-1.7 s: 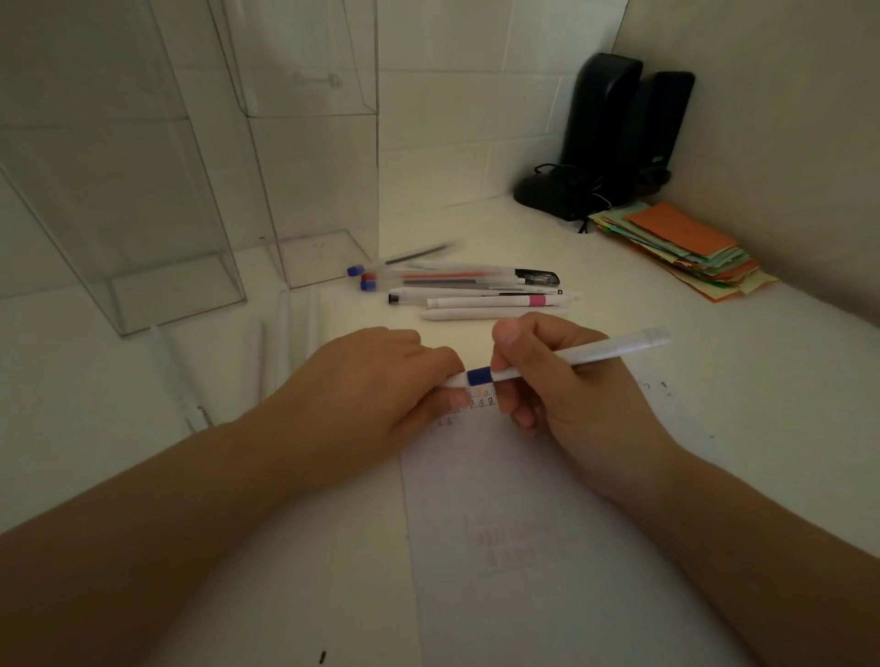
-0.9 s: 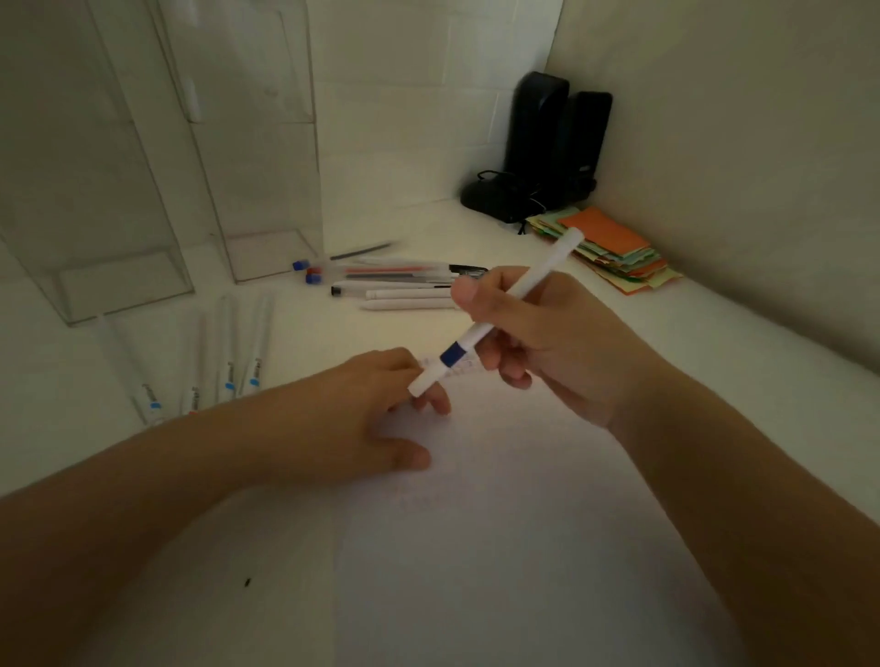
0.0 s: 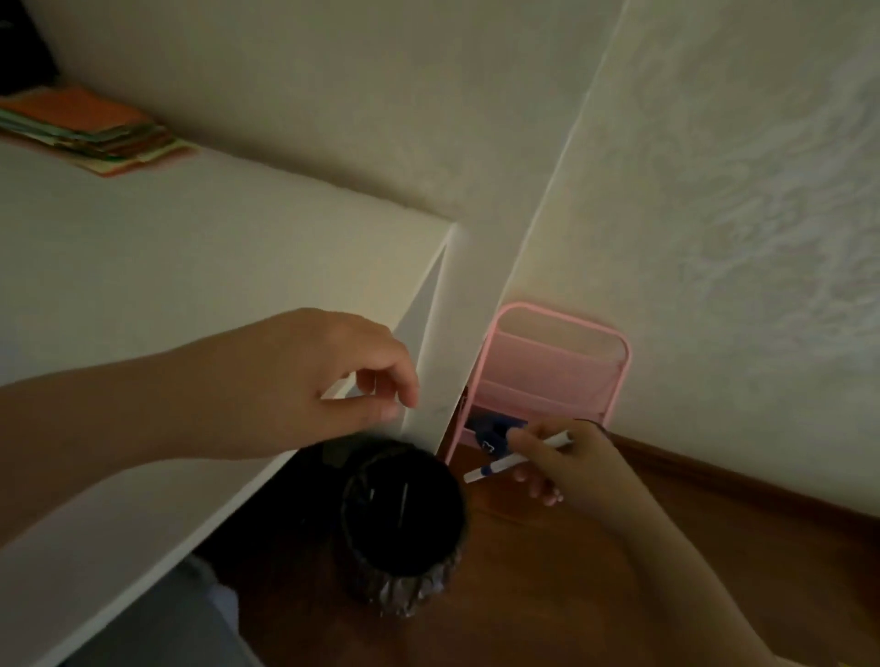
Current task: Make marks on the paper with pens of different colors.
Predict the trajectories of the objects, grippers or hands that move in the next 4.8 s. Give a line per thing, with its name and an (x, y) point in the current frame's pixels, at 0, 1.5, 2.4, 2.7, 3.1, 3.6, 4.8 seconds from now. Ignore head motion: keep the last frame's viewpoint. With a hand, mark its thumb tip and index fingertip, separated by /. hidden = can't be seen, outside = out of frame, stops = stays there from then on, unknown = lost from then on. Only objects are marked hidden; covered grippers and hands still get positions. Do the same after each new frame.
left hand: (407, 414)/(425, 416) outside outside outside outside outside outside
right hand: (507, 433)/(507, 455) outside outside outside outside outside outside

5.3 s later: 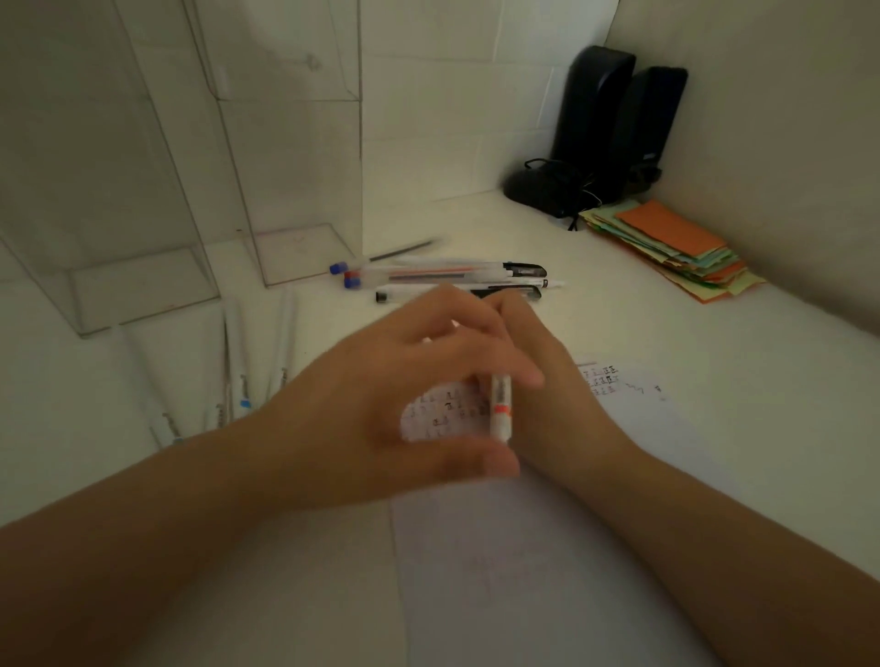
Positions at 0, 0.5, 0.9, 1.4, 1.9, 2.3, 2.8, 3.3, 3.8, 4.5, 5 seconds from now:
white click pen with red label: (500, 385) (474, 425) (363, 354) (313, 323) stops
white marker with pink band: (461, 323) (461, 323) (473, 364) (522, 300) (502, 339) (547, 337) (570, 355) (547, 360) (543, 363) (544, 353) (537, 351)
white marker cap: hidden hidden hidden (473, 375) (433, 353) hidden hidden hidden hidden (402, 354) (409, 363)
left hand: (523, 446)/(538, 384) (504, 457)/(494, 443) (419, 367)/(391, 370) (440, 357)/(441, 338) (450, 349)/(434, 383) (455, 377)/(445, 358) (432, 388)/(445, 391) (440, 404)/(453, 401) (441, 404)/(452, 399) (408, 351)/(448, 344) (424, 367)/(454, 355)
right hand: (458, 354)/(465, 347) (431, 369)/(438, 325) (458, 356)/(450, 315) (530, 265)/(516, 274) (449, 321)/(452, 349) (489, 306)/(503, 345) (465, 372)/(492, 380) (449, 386)/(497, 397) (454, 390)/(493, 400) (446, 344)/(467, 359) (491, 310)/(450, 360)

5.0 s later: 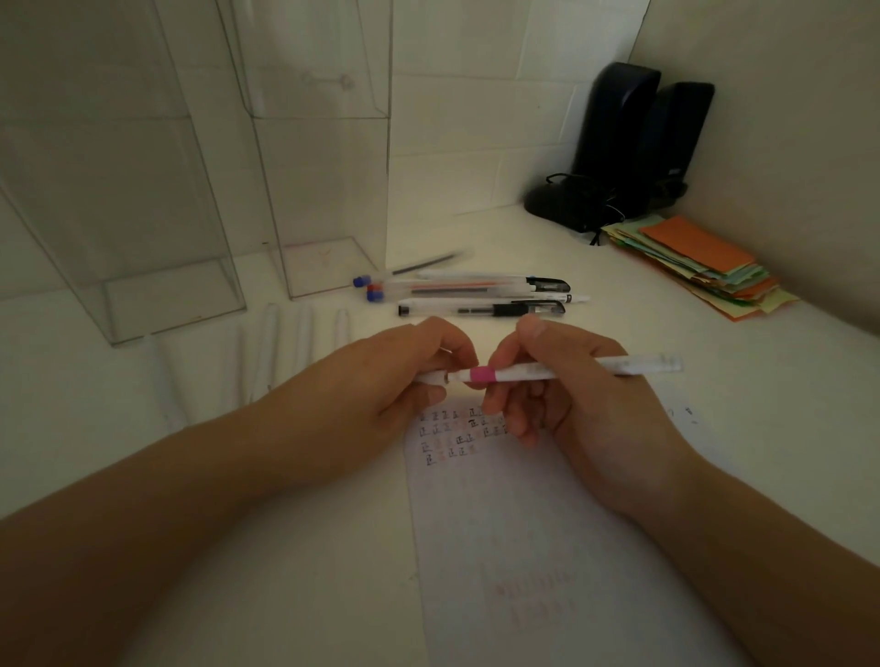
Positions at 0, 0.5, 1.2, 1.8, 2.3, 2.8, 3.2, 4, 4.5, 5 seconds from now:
white marker with pink band: (567, 370) (557, 373) (615, 341) hidden outside hidden hidden hidden hidden hidden
white marker cap: (433, 378) (453, 383) (514, 410) hidden outside hidden hidden hidden hidden hidden
clear gel pen with black grip: (481, 309) (481, 309) (481, 309) (481, 309) (481, 309) (481, 309) (481, 309) (480, 317) (583, 336) (598, 354)
black pen cap: (546, 308) (546, 308) (546, 308) (546, 308) (546, 308) (546, 308) (546, 308) (514, 338) (492, 359) (501, 368)
left hand: (448, 383)/(480, 372) (483, 377)/(443, 397) (519, 483)/(498, 459) outside unknown
right hand: (519, 326)/(476, 376) (504, 323)/(524, 371) (551, 285)/(589, 356) unknown

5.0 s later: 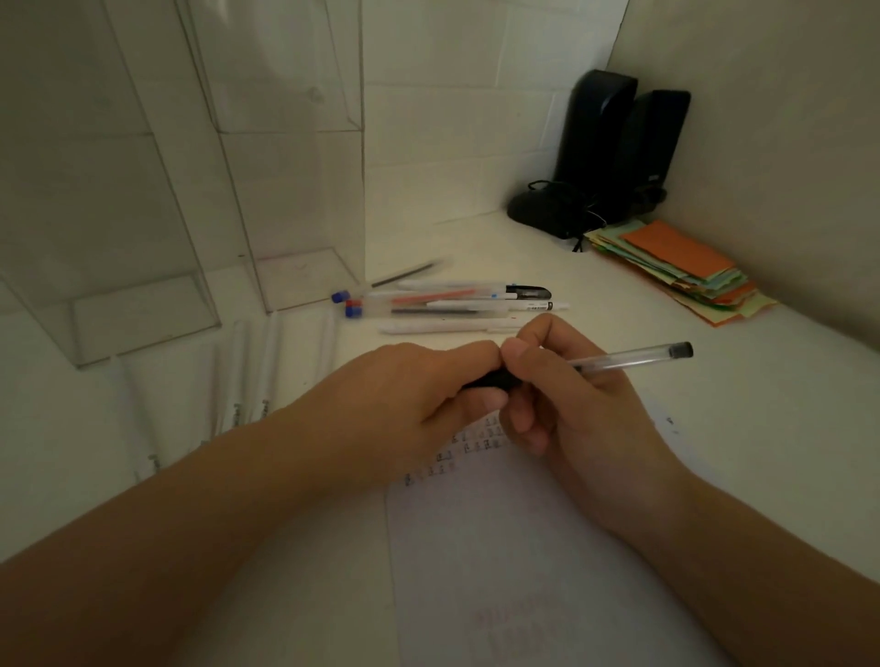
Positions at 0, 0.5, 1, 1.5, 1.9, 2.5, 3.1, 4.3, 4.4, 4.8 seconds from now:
clear gel pen with black grip: (577, 367) (611, 356) (575, 381) (573, 385) (574, 383) (625, 369) (605, 373) (529, 347) (494, 293) (327, 441)
black pen cap: (483, 381) (447, 360) (449, 368) (449, 370) (447, 368) (445, 361) (446, 365) (493, 368) (468, 336) (347, 518)
left hand: (512, 390)/(525, 391) (479, 416)/(477, 384) (472, 408)/(483, 395) (471, 409)/(480, 397) (475, 413)/(481, 399) (462, 405)/(483, 392) (447, 375)/(494, 364) (512, 366)/(532, 310) (489, 326)/(527, 276) (397, 394)/(367, 399)
right hand: (506, 345)/(519, 376) (481, 362)/(517, 398) (463, 408)/(509, 422) (459, 412)/(505, 424) (462, 413)/(508, 427) (499, 345)/(539, 390) (536, 314)/(503, 368) (533, 306)/(499, 324) (525, 307)/(513, 298) (505, 330)/(490, 330)

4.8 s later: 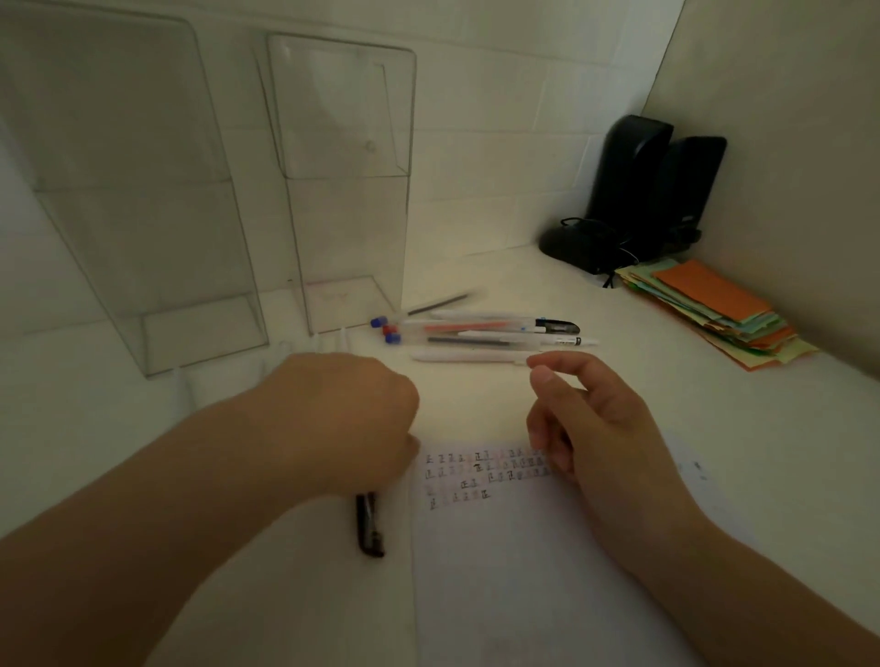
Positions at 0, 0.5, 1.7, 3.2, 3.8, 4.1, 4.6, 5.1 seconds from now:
clear gel pen with black grip: (360, 461) (338, 403) stops
white click pen with orange label: (484, 358) (494, 357) (539, 415) (605, 417) (597, 421) (595, 418) (642, 415) (570, 436)
left hand: (426, 419)/(396, 422) (463, 378)/(471, 329) (553, 445)/(537, 483) (497, 445)/(512, 437) (505, 450)/(518, 445) (502, 450)/(516, 446) (504, 446)/(516, 439) (586, 507)/(602, 452)
right hand: (532, 365)/(518, 364) (535, 360)/(515, 366) (547, 369)/(540, 320) (497, 438)/(543, 455) (493, 443)/(538, 463) (491, 444)/(534, 463) (513, 395)/(543, 415) (515, 422)/(542, 404)

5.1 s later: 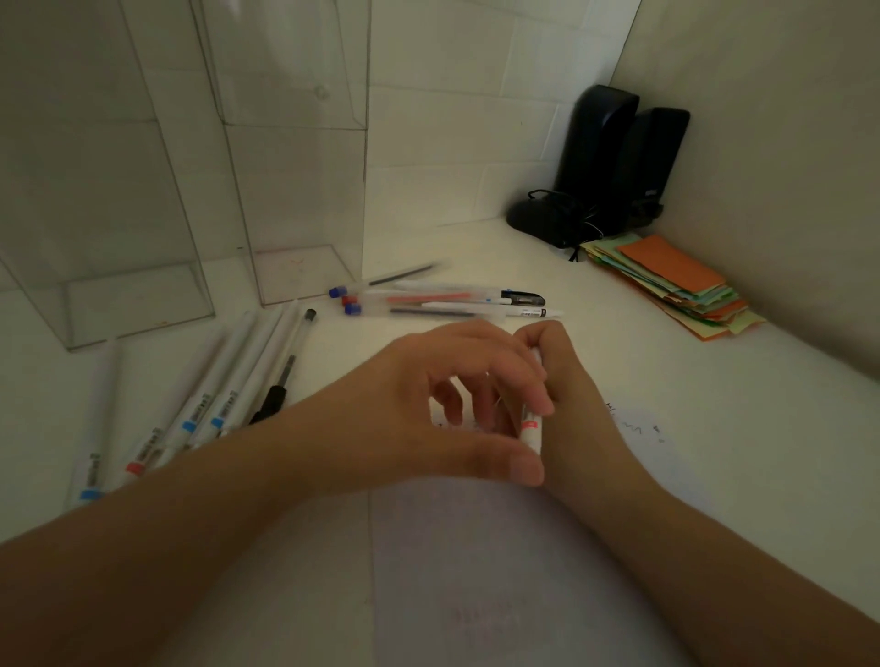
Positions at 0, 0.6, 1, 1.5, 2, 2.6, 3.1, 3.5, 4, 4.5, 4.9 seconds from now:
white click pen with orange label: (532, 399) (420, 413) (404, 392) (386, 369) (370, 348) stops
clear pen with blue end: (430, 311) (430, 311) (430, 311) (436, 324) (457, 317) (578, 360) (572, 378) (589, 378) (586, 352) (567, 381) (564, 384)
clear pen cap: hidden hidden hidden hidden hidden (466, 387) (453, 399) (447, 409) (429, 386) (429, 391) (429, 394)
left hand: (548, 470)/(564, 415) (466, 489)/(445, 439) (407, 326)/(392, 337) (396, 319)/(404, 315) (363, 296)/(428, 296) (509, 394)/(499, 397) (516, 389)/(481, 432) (538, 409)/(461, 442) (460, 411)/(420, 408) (454, 413)/(419, 414) (453, 414)/(417, 417)
right hand: (480, 392)/(506, 371) (479, 364)/(488, 297) (483, 362)/(483, 315) (489, 360)/(487, 325) (495, 319)/(472, 329) (501, 338)/(465, 385) (473, 354)/(435, 397) (485, 354)/(443, 404) (484, 368)/(503, 386) (465, 405)/(506, 421) (465, 412)/(512, 427)

